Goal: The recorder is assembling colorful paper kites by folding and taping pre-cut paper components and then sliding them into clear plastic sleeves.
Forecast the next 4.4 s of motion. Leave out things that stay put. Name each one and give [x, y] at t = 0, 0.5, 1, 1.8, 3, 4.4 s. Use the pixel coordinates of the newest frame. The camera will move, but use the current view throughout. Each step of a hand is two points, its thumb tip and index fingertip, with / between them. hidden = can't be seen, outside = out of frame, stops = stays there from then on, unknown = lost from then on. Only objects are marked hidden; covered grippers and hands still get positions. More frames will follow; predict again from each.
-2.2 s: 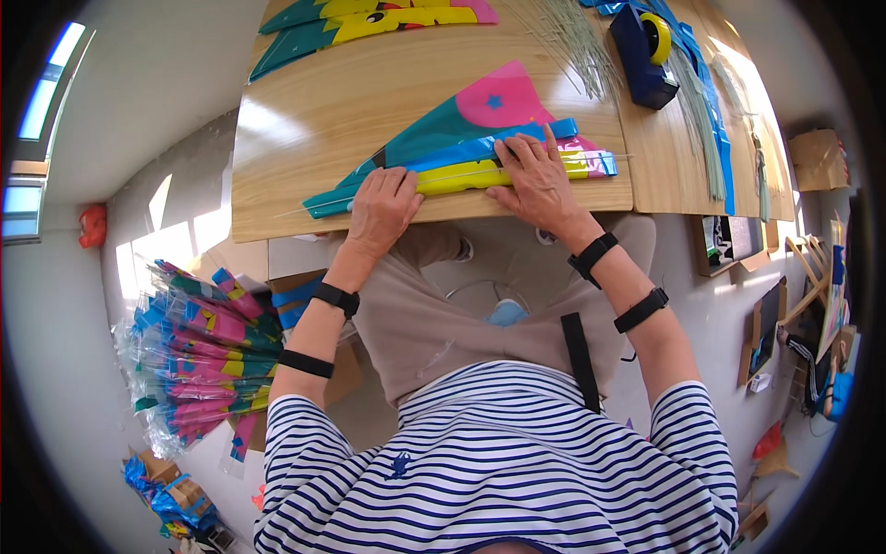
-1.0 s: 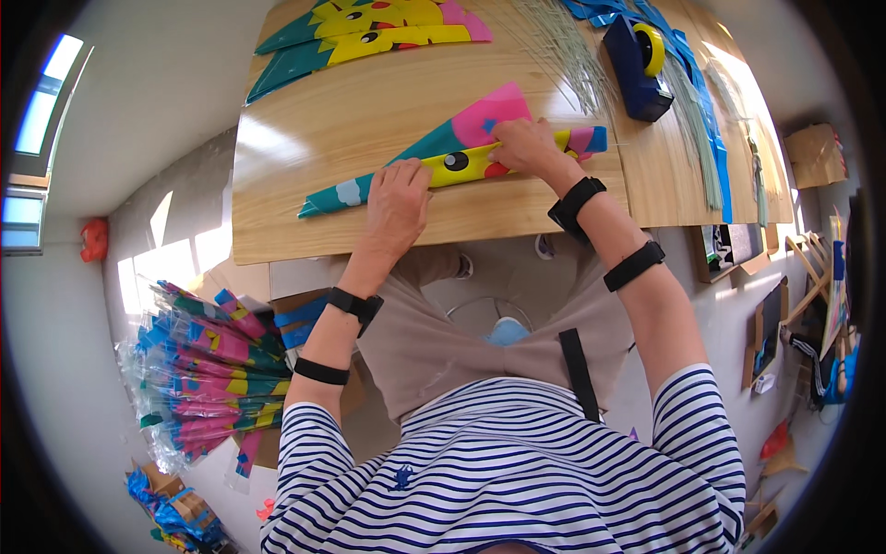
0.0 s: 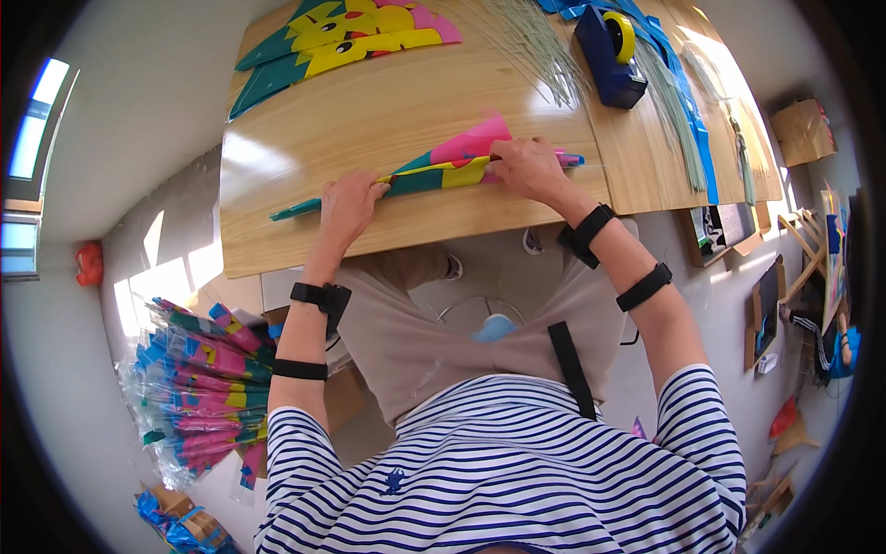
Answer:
teal, yellow and pink kite: [432, 172] [433, 173] [432, 174] [440, 177] [427, 174] [444, 151]
left hand: [385, 190]/[376, 185] [449, 199]/[440, 168] [476, 212]/[465, 171] [479, 221]/[474, 183] [477, 215]/[473, 178] [296, 375]/[292, 371]
right hand: [493, 169]/[501, 161] [488, 164]/[500, 151] [491, 138]/[488, 129] [497, 216]/[496, 182] [490, 202]/[482, 165] [518, 163]/[517, 151]

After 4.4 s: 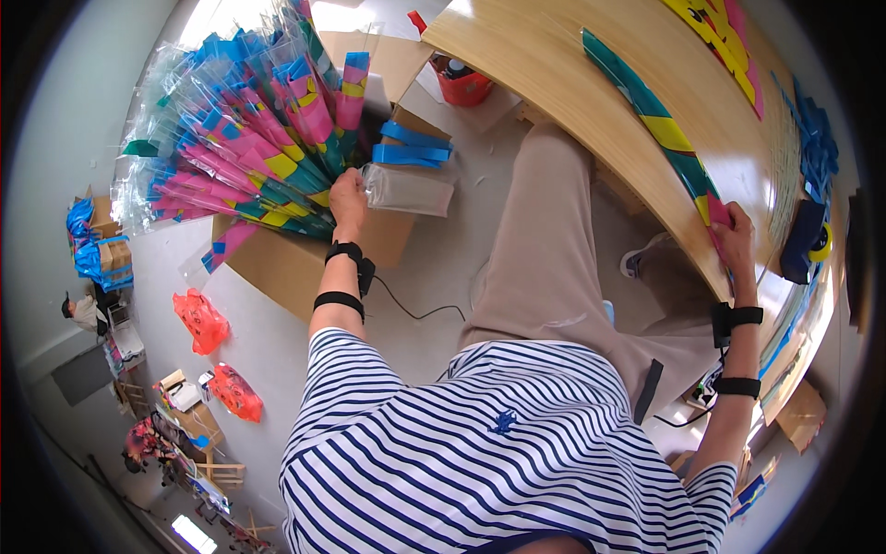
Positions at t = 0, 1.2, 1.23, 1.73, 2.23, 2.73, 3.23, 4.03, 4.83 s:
teal, yellow and pink kite: [681, 155] [701, 151] [713, 147] [845, 250] [784, 263] [730, 292] [802, 257] [740, 302] [741, 311]
clear plastic sleeve: [404, 190] [297, 55] [309, 4] hidden [793, 113] [783, 53] [783, 139] [666, 68] [677, 81]
clear plastic sleeve: hidden hidden hidden hidden [713, 95] [713, 95] [831, 162] [820, 189] [820, 189]
left hand: [358, 186]/[357, 180] [253, 6]/[252, 4] outside unknown
right hand: [717, 225]/[723, 218] [719, 234]/[722, 228] [722, 237]/[724, 231] [808, 306]/[813, 291] [758, 338]/[759, 329] [726, 365]/[732, 354] [783, 304]/[788, 304] [718, 371]/[722, 376] [714, 386]/[716, 381]

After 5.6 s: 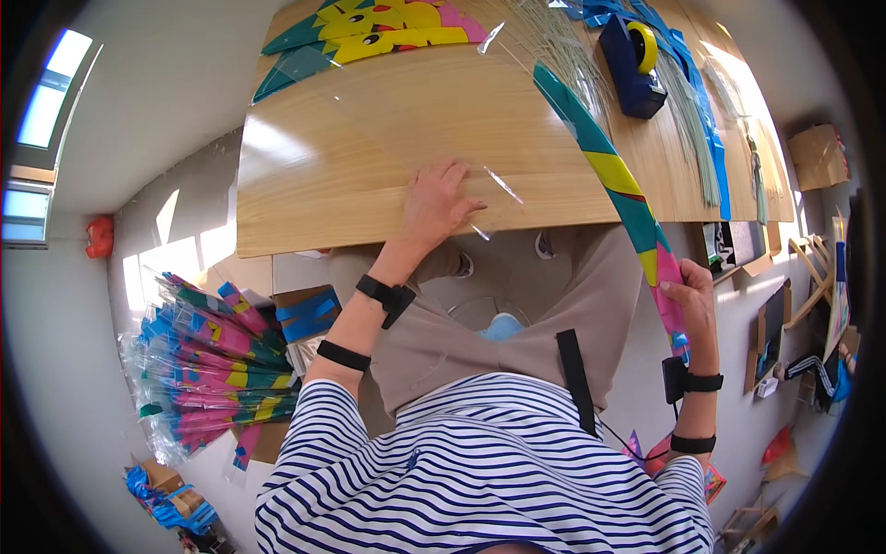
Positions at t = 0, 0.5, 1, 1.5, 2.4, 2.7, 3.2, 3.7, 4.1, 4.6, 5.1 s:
teal, yellow and pink kite: [630, 205] [636, 279] [637, 309] [632, 303] [628, 301] [638, 300] [644, 306] [640, 302] [634, 294] [638, 306] [637, 304]
clear plastic sleeve: [395, 145] [407, 135] [416, 137] [417, 137] [410, 137] [406, 135] [408, 132] [408, 131] [406, 129] [410, 132] [416, 131]
left hand: [481, 209]/[469, 170] [482, 197]/[475, 180] [484, 192]/[485, 179] [484, 189]/[482, 177] [480, 185]/[480, 174] [475, 181]/[476, 170] [483, 186]/[477, 173] [490, 192]/[478, 167] [479, 183]/[476, 165] [474, 177]/[477, 168] [485, 179]/[487, 164]
right hand: [664, 287]/[667, 284] [686, 345]/[689, 338] [693, 373]/[698, 363] [689, 369]/[694, 359] [686, 369]/[691, 358] [690, 372]/[698, 360] [698, 377]/[705, 366] [696, 371]/[704, 358] [691, 368]/[697, 356] [699, 376]/[705, 365] [705, 372]/[708, 365]

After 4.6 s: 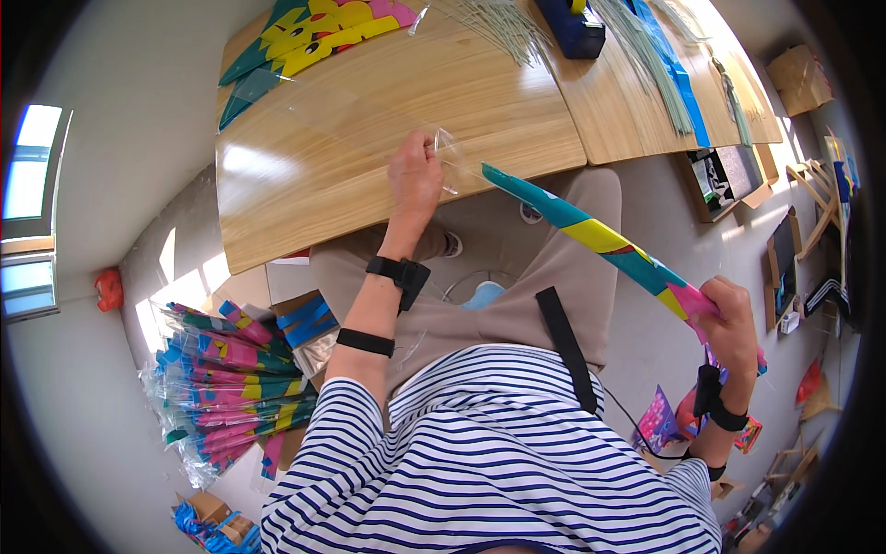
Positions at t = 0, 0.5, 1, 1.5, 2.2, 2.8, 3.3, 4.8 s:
teal, yellow and pink kite: [620, 252] [616, 249] [615, 242] [610, 248] [583, 249] [578, 254] [571, 254] [434, 202]
clear plastic sleeve: [357, 125] [362, 123] [363, 120] [367, 117] [369, 120] [386, 141] [386, 141] [414, 196]
left hand: [429, 153]/[430, 144] [438, 153]/[438, 138] [439, 148]/[440, 139] [447, 151]/[449, 140] [449, 163]/[449, 150] [456, 189]/[437, 181] [465, 211]/[455, 206] [422, 180]/[422, 174]
right hand: [701, 318]/[706, 305] [705, 313]/[706, 305] [704, 312]/[707, 302] [691, 314]/[693, 301] [658, 320]/[659, 306] [652, 326]/[649, 313] [645, 325]/[640, 310] [625, 274]/[615, 261]

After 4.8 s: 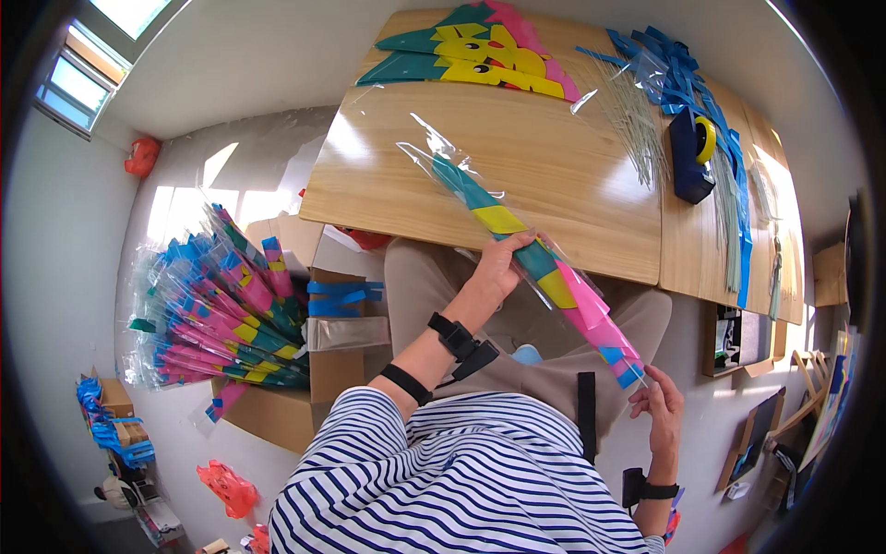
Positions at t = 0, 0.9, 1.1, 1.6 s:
teal, yellow and pink kite: [533, 258] [505, 193] stops
clear plastic sleeve: [519, 244] [508, 199] [513, 203] [509, 207]
left hand: [531, 234]/[531, 229] [576, 250]/[569, 241] [573, 247]/[566, 238] [559, 243]/[556, 239]
right hand: [652, 380]/[645, 368] [626, 289]/[624, 280] [628, 317]/[621, 299] [602, 312]/[600, 304]

